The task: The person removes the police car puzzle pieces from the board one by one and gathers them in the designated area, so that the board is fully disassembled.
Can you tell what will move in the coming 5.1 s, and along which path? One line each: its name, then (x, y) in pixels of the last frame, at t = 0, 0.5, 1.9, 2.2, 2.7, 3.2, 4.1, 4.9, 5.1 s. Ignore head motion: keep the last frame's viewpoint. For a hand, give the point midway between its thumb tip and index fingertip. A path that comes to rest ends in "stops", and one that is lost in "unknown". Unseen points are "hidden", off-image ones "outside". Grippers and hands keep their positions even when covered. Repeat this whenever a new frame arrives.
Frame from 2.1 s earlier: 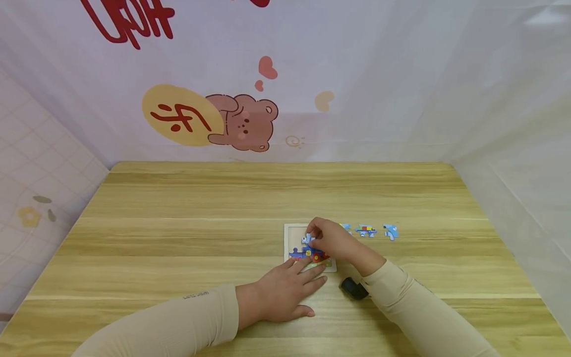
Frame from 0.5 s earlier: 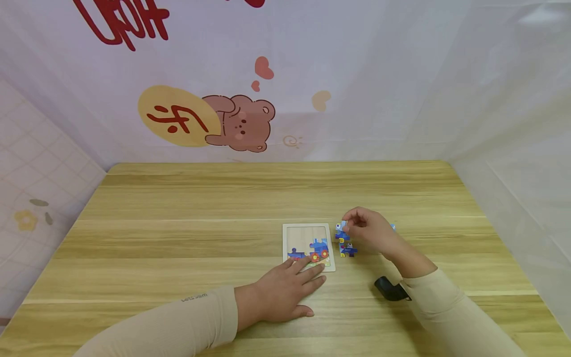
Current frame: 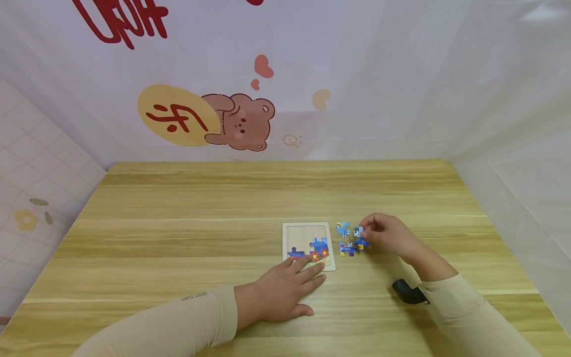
blue and white puzzle piece: (360, 239) (367, 248) stops
right hand: (362, 232) (368, 241) (370, 245) (370, 244) (359, 231) (336, 233) (321, 244) stops

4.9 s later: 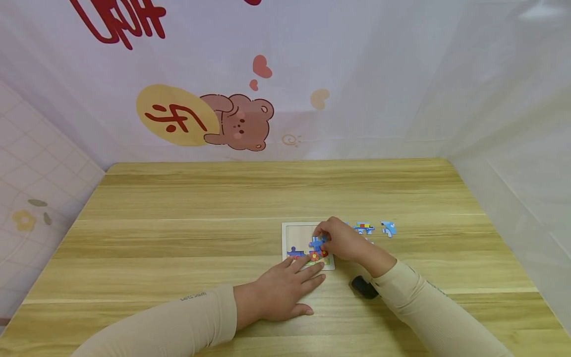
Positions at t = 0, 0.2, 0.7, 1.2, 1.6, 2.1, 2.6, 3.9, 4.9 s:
light and dark blue puzzle piece: (318, 243) (318, 243) (317, 243) (318, 244) (329, 234) (353, 230) (379, 235) (392, 249) (393, 251)
right hand: (320, 245) (320, 245) (320, 244) (321, 243) (331, 234) (359, 229) (382, 235) (394, 252) (390, 245)

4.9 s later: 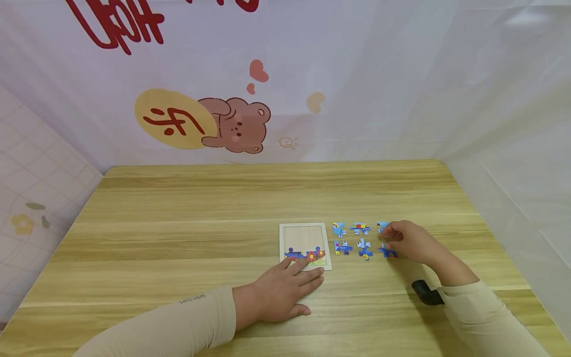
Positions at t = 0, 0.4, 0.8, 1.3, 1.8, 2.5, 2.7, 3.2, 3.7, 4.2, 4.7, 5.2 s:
blue and yellow corner puzzle piece: (291, 256) (291, 256) (291, 256) (291, 256) (291, 256) (290, 257) (290, 257) (290, 256) (291, 256) (296, 242) (311, 242) (327, 253)
right hand: (386, 245) (368, 237) (342, 234) (312, 240) (297, 248) (291, 256) (291, 255) (292, 253) (293, 253) (299, 239) (314, 238) (329, 249)

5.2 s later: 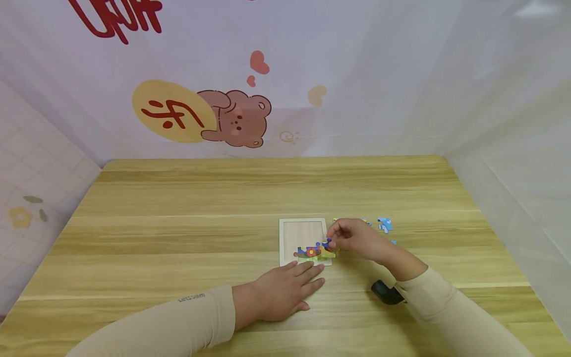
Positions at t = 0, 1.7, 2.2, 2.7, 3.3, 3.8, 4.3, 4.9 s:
blue and yellow corner puzzle piece: (327, 249) (345, 264) stops
right hand: (330, 244) (344, 263) (345, 265) (345, 265) (331, 251) (312, 250) (305, 252) (304, 253)

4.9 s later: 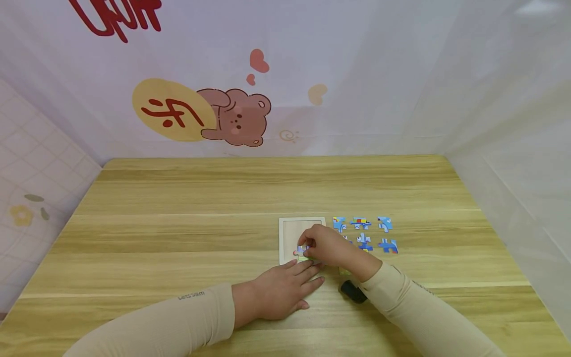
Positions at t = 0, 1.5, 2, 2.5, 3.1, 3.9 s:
blue, red and yellow edge puzzle piece: (302, 253) (309, 243) (334, 243) (352, 251) (365, 262) (369, 266)
right hand: (304, 252) (309, 239) (335, 241) (353, 250) (366, 260) (370, 267)

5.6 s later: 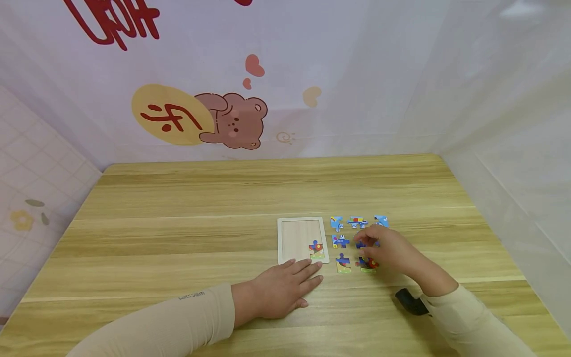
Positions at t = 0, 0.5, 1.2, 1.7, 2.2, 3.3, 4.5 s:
red and yellow corner puzzle piece: (316, 249) (316, 249) (316, 249) (316, 249) (316, 249) (335, 241) (388, 250)
right hand: (359, 250) (338, 243) (321, 247) (317, 250) (318, 249) (336, 238) (387, 247)

